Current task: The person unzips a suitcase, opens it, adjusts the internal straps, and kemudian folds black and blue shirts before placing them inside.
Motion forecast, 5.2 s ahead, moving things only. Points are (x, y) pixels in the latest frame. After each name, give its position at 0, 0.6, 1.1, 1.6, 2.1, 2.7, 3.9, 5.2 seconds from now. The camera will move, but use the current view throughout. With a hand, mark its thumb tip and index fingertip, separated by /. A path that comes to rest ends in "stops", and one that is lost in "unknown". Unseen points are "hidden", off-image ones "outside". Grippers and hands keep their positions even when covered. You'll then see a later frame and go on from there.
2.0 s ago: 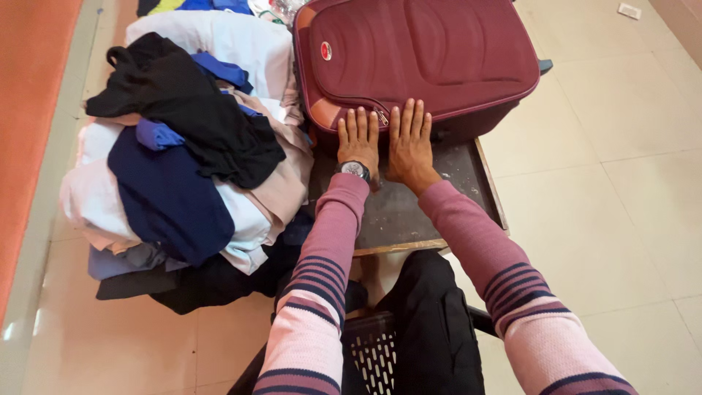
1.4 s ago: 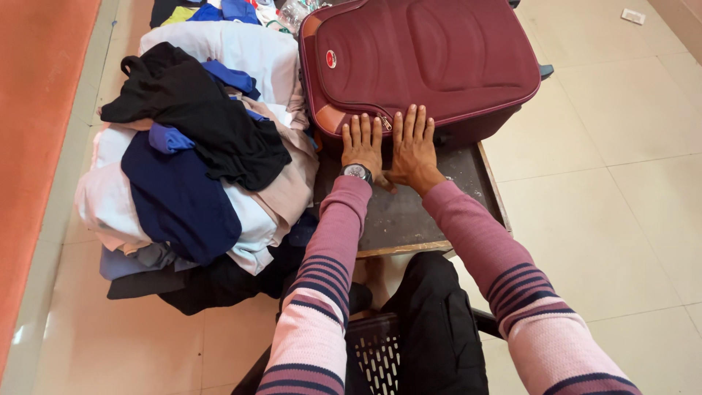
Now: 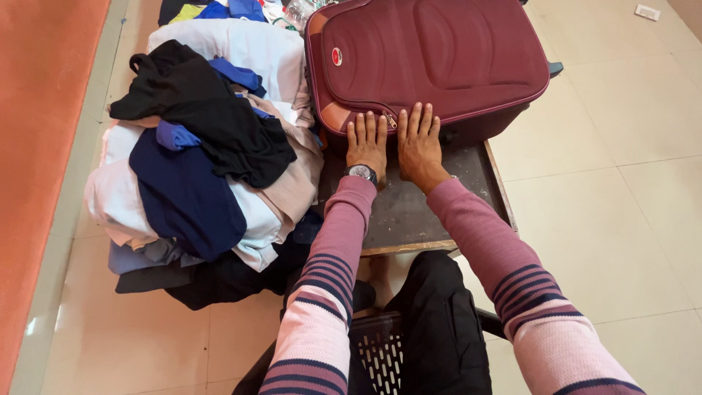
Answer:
maroon suitcase: (427, 59) (427, 59) (427, 59) (424, 62) (433, 80) (426, 109) (430, 98) (424, 94)
left hand: (374, 176)/(381, 115) (379, 164)/(381, 116) (380, 153)/(381, 111) (385, 164)/(381, 120) (385, 173)/(388, 138) (393, 186)/(384, 179) (322, 63)/(316, 45) (282, 71)/(291, 72)
right hand: (406, 162)/(406, 109) (405, 154)/(406, 110) (402, 139)/(405, 108) (401, 127)/(405, 127) (403, 148)/(409, 147) (382, 152)/(386, 117) (377, 156)/(383, 113) (374, 157)/(382, 116)

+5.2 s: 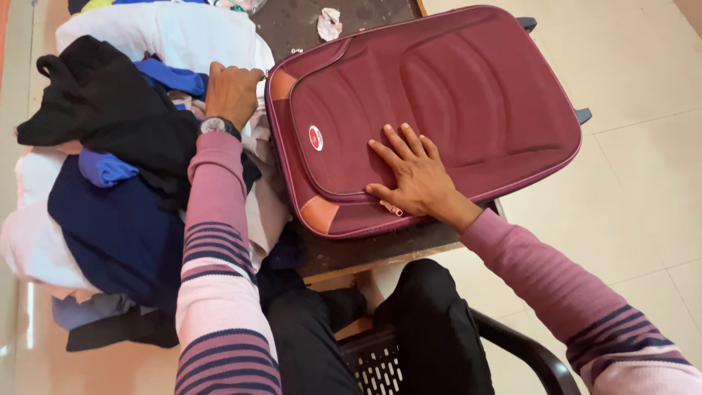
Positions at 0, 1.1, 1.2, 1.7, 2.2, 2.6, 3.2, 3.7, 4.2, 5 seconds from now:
left hand: (250, 81)/(261, 81) (255, 93)/(255, 99) (258, 87)/(260, 93) (257, 89)/(255, 92) (254, 118)/(254, 115) (250, 111)/(250, 111) (249, 106)/(257, 106) (248, 101)/(250, 103) (239, 110)/(247, 110) (242, 100)/(262, 100)

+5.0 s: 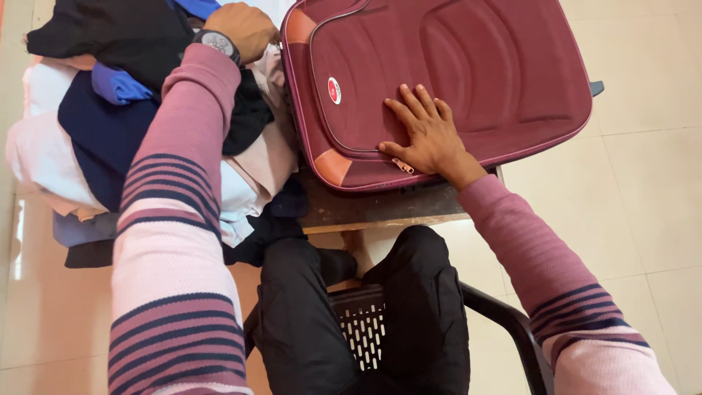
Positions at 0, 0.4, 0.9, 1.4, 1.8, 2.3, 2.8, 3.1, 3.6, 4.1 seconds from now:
maroon suitcase: (433, 83) (434, 82) (432, 83) (442, 69) (441, 76) (444, 74) (453, 76) (455, 93) (446, 116) (443, 117)
left hand: (256, 36)/(278, 40) (261, 47)/(258, 46) (266, 71)/(267, 69) (282, 72)/(276, 68) (273, 60)/(274, 64) (281, 61)/(278, 65) (308, 159)/(307, 160) (319, 186)/(323, 184) (371, 214)/(368, 213) (401, 209)/(393, 213)
right hand: (382, 147)/(390, 98) (382, 146)/(390, 97) (379, 142)/(391, 90) (380, 123)/(391, 77) (312, 48)/(292, 32) (296, 44)/(299, 41) (305, 44)/(301, 37) (338, 166)/(336, 131) (366, 174)/(365, 157) (392, 187)/(393, 193)

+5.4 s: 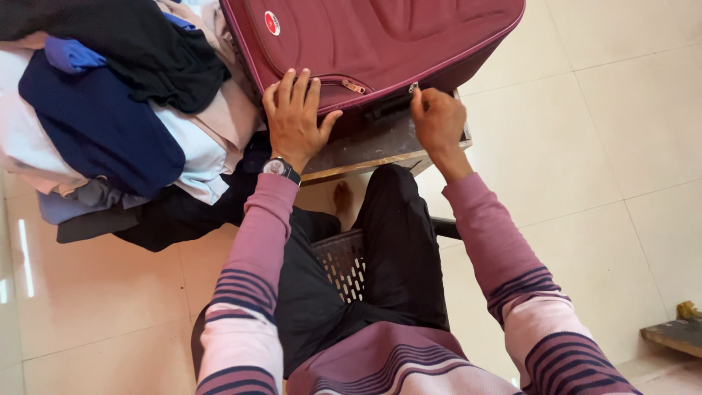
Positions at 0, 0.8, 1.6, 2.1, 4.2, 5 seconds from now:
maroon suitcase: (371, 42) (349, 28) (343, 19) (358, 35) (369, 38) (366, 39)
left hand: (339, 110)/(313, 79) (376, 96)/(370, 70) (363, 80)/(352, 55) (366, 97)/(357, 73) (366, 92)/(353, 93) (365, 90)/(385, 59)
right hand: (414, 89)/(422, 105) (456, 62)/(457, 74) (492, 40)/(493, 53) outside/(531, 5) unknown

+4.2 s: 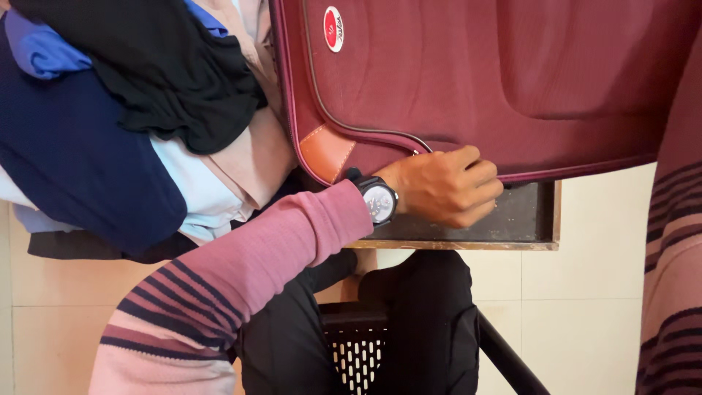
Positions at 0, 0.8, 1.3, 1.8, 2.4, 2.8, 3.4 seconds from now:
maroon suitcase: (483, 60) (476, 56) (474, 51) (512, 61) (512, 61) (512, 61) (517, 65)
left hand: (476, 199)/(457, 198) (471, 185)/(517, 155) (482, 180)/(515, 155) (494, 195)/(518, 173) (452, 221)/(482, 196) (451, 222)/(461, 200) (476, 224)/(471, 212)

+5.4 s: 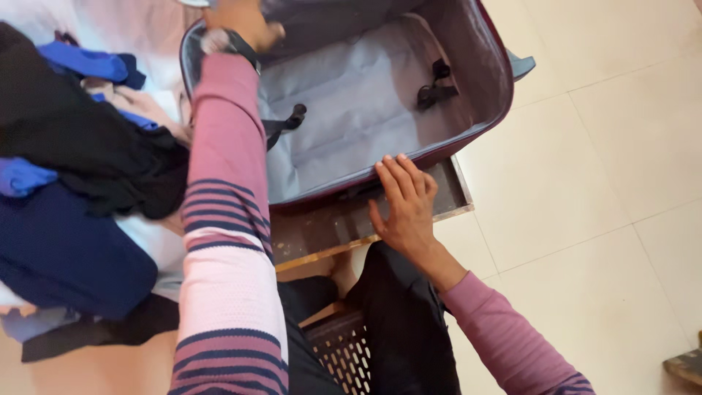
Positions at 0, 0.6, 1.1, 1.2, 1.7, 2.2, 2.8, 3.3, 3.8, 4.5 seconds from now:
black strap with knob buckle: (285, 123) (267, 137) (278, 140) (277, 136) (266, 138) (260, 136) (267, 129) (277, 130) (286, 124) (292, 123)
black strap with ring buckle: (435, 89) (435, 89) (435, 89) (435, 89) (449, 81) (415, 77) (422, 72) (414, 83) (409, 91) (411, 88)
right hand: (374, 201)/(380, 163) (375, 209)/(380, 175) (405, 164)/(409, 149) (419, 133)/(424, 121) (432, 105)/(440, 92) (407, 90)/(404, 63) (397, 73)/(398, 71) (381, 84)/(377, 83) (371, 101)/(368, 97) (370, 102)/(367, 98)

